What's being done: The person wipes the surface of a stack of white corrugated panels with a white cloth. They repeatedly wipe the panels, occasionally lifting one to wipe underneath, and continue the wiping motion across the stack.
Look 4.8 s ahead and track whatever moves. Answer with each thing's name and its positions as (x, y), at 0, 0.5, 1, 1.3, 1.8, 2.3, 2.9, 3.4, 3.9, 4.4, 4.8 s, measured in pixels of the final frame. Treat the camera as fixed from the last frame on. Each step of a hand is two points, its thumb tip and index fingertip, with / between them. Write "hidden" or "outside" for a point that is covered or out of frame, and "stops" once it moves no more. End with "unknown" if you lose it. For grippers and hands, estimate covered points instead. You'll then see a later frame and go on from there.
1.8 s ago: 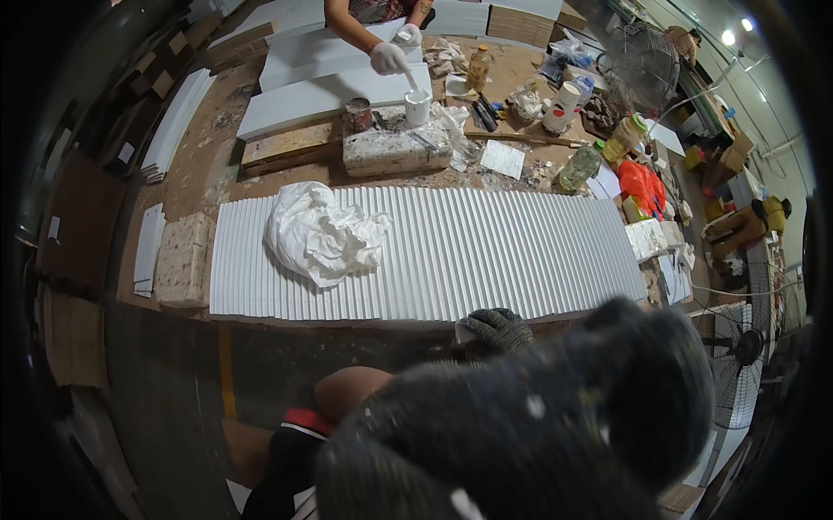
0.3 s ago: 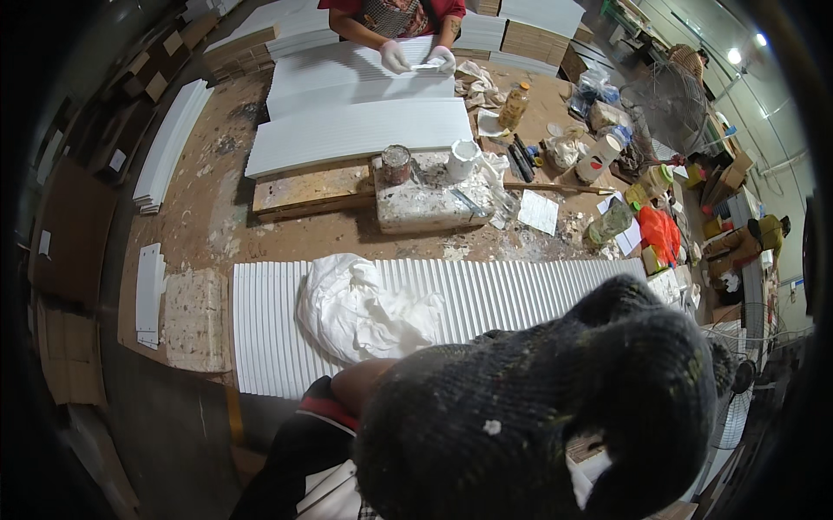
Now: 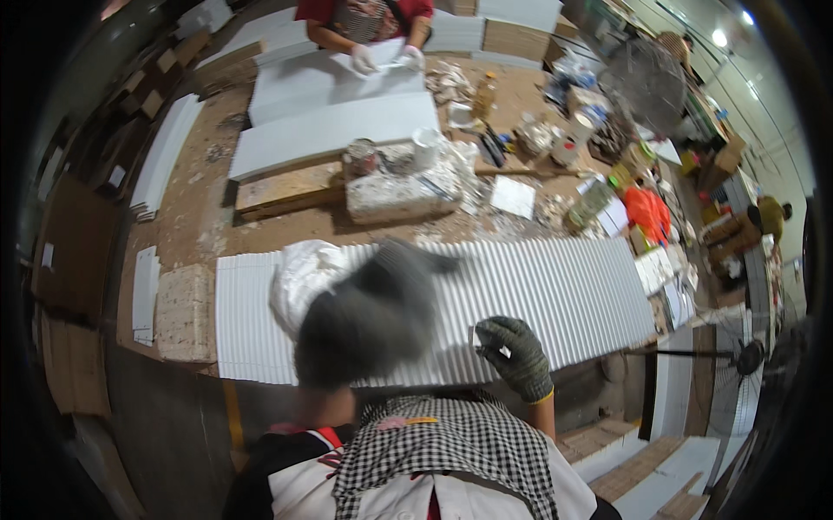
crumpled white cloth: (305, 279) (338, 292) stops
small white sponge block: (475, 337) (540, 286) (521, 285) (544, 390) (500, 226) (553, 380) (521, 262) (554, 353) (492, 253) (486, 326) (480, 326)
left hand: (425, 347)/(451, 297) (354, 306)/(341, 296) (349, 303)/(339, 294) (349, 303)/(338, 295) (350, 304)/(340, 295) (349, 304)/(339, 295) (346, 303)/(338, 293) (346, 302)/(338, 293) (352, 309)/(340, 301) stops
right hand: (481, 348)/(483, 325) (539, 295)/(540, 282) (524, 296)/(523, 290) (550, 396)/(549, 387) (500, 234)/(497, 232) (556, 387)/(557, 375) (521, 269)/(520, 264) (557, 358)/(558, 346) (494, 265)/(495, 249) (488, 343)/(491, 322) (484, 345)/(484, 324)

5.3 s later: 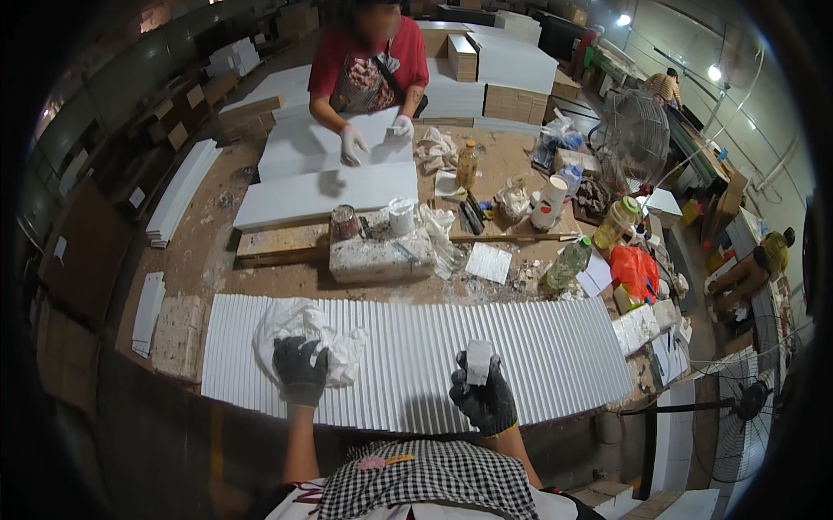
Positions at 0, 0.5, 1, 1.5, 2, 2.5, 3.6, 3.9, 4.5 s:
small white sponge block: (478, 361) (489, 359) (539, 347) (507, 376) (509, 363) (455, 296) (454, 296) (458, 363) (447, 347)
right hand: (495, 360)/(469, 354) (507, 353)/(475, 357) (552, 346)/(528, 339) (522, 377)/(493, 370) (508, 373)/(514, 358) (458, 299)/(453, 294) (457, 303)/(454, 302) (461, 369)/(456, 362) (463, 354)/(445, 344)

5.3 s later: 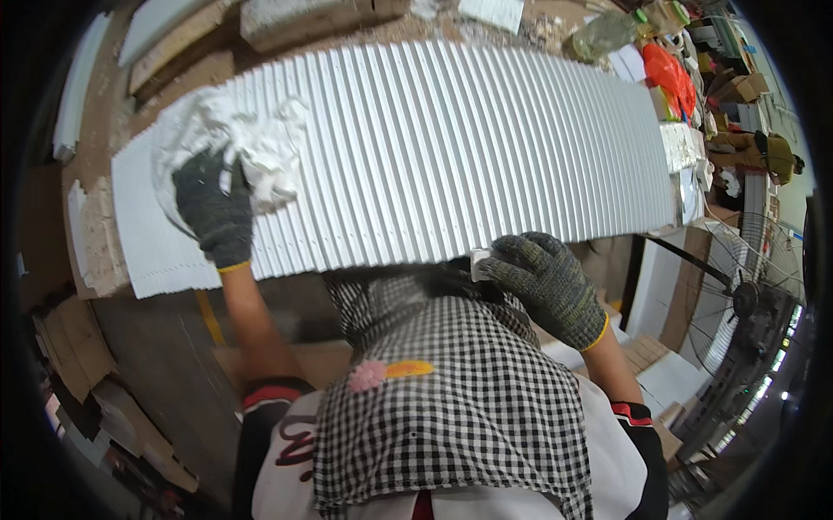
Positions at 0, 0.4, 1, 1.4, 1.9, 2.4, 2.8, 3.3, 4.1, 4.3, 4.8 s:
small white sponge block: (480, 265) (412, 26) (459, 270) (384, 21) (462, 269) (478, 262) (548, 104) (263, 84) (292, 99) (284, 72) outside
left hand: (233, 161)/(223, 146) (239, 155)/(226, 145) (242, 163)/(228, 148) (241, 162)/(227, 149) (239, 160)/(226, 147) (231, 160)/(220, 146) (226, 163)/(185, 146) (295, 113)/(284, 95) (300, 121)/(271, 94) (283, 99)/(267, 74) outside
right hand: (500, 286)/(481, 261) (420, 35)/(402, 29) (478, 286)/(449, 265) (402, 32)/(381, 30) (482, 286)/(457, 263) (502, 277)/(492, 269) (558, 116)/(552, 99) (277, 107)/(267, 59) outside outside outside

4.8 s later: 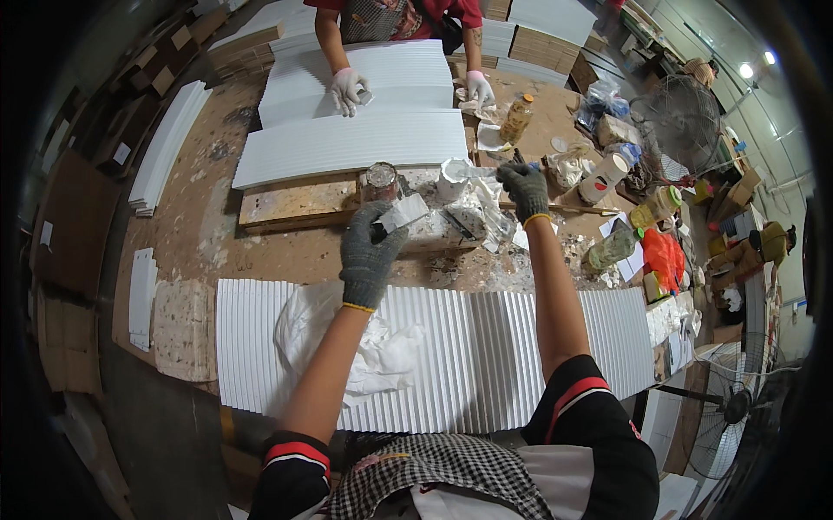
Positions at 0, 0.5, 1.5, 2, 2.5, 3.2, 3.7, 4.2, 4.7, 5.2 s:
small white sponge block: (405, 213) (429, 200) (437, 195) (415, 219) (507, 366) (596, 389) (598, 414) (589, 423) (599, 370) (589, 378)
thin paint applicator stick: (480, 170) (466, 198) (475, 180) (473, 170) hidden hidden hidden hidden hidden hidden
left hand: (401, 231)/(385, 207) (430, 214)/(414, 192) (437, 209)/(417, 186) (412, 238)/(393, 210) (462, 378)/(461, 338) (378, 338)/(364, 331) (370, 334)/(357, 324) (369, 333)/(356, 324) (370, 331)/(357, 318) (377, 343)/(350, 329)
right hand: (501, 168)/(498, 169) (497, 200)/(493, 201) (492, 188)/(490, 190) (488, 175)/(494, 165) (518, 381)/(499, 350) (601, 400)/(606, 378) (599, 421)/(606, 405) (585, 428)/(597, 417) (601, 384)/(606, 368) (594, 385)/(593, 376)

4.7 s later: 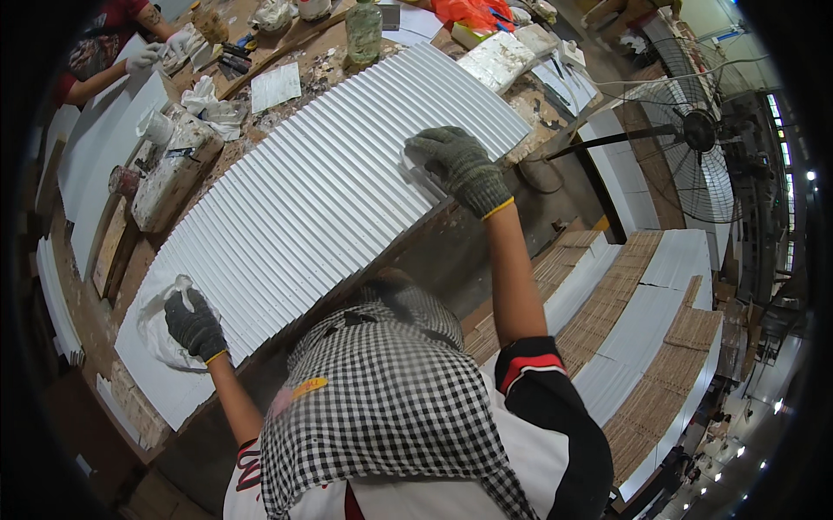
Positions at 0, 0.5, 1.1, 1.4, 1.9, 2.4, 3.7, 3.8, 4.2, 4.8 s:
small white sponge block: (411, 156) (415, 173) (398, 122) (476, 193) (325, 75) (456, 217) (309, 106) (292, 99) (417, 215) (284, 110)
right hand: (431, 170)/(418, 148) (430, 176)/(416, 167) (405, 129)/(398, 121) (484, 197)/(476, 184) (333, 83)/(323, 79) (470, 219)/(456, 212) (319, 111)/(310, 112) (300, 98)/(290, 99) (427, 215)/(416, 211) (291, 107)/(280, 108)

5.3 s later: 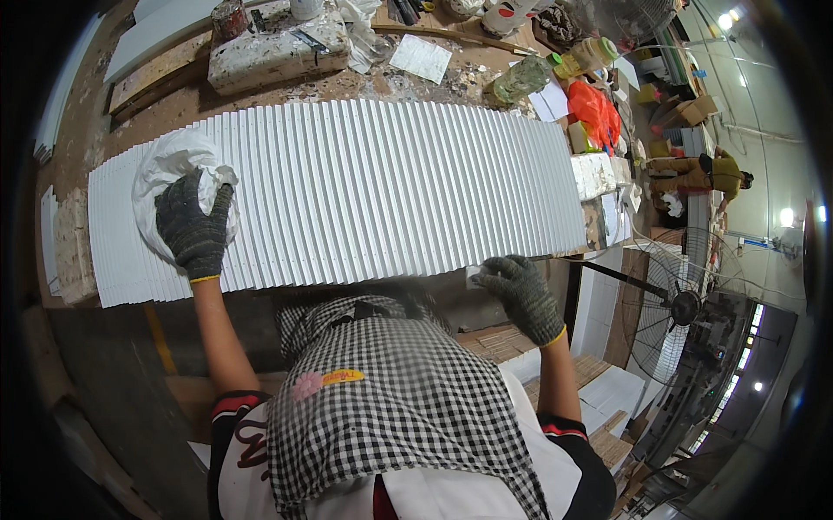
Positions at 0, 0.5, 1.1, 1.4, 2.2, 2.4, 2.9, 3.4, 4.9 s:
crumpled white cloth: (184, 188) (181, 189) (184, 191) (183, 186) (188, 178) (276, 163) (311, 175) (310, 173) (301, 176)
small white sponge block: (474, 277) (416, 79) (459, 285) (413, 109) (467, 307) (523, 276) (510, 106) (557, 269) (534, 104)
left hand: (223, 187)/(195, 174) (220, 185)/(195, 172) (223, 187)/(196, 176) (225, 183)/(196, 173) (219, 174)/(191, 171) (279, 175)/(265, 164) (343, 197)/(323, 166) (329, 197)/(313, 169) (321, 194)/(307, 168)
right hand: (493, 277)/(474, 270) (427, 85)/(415, 78) (474, 294)/(461, 279) (426, 119)/(409, 111) (479, 325)/(472, 301) (529, 300)/(531, 274) (514, 117)/(510, 105) (558, 278)/(559, 262) (532, 113)/(528, 106)

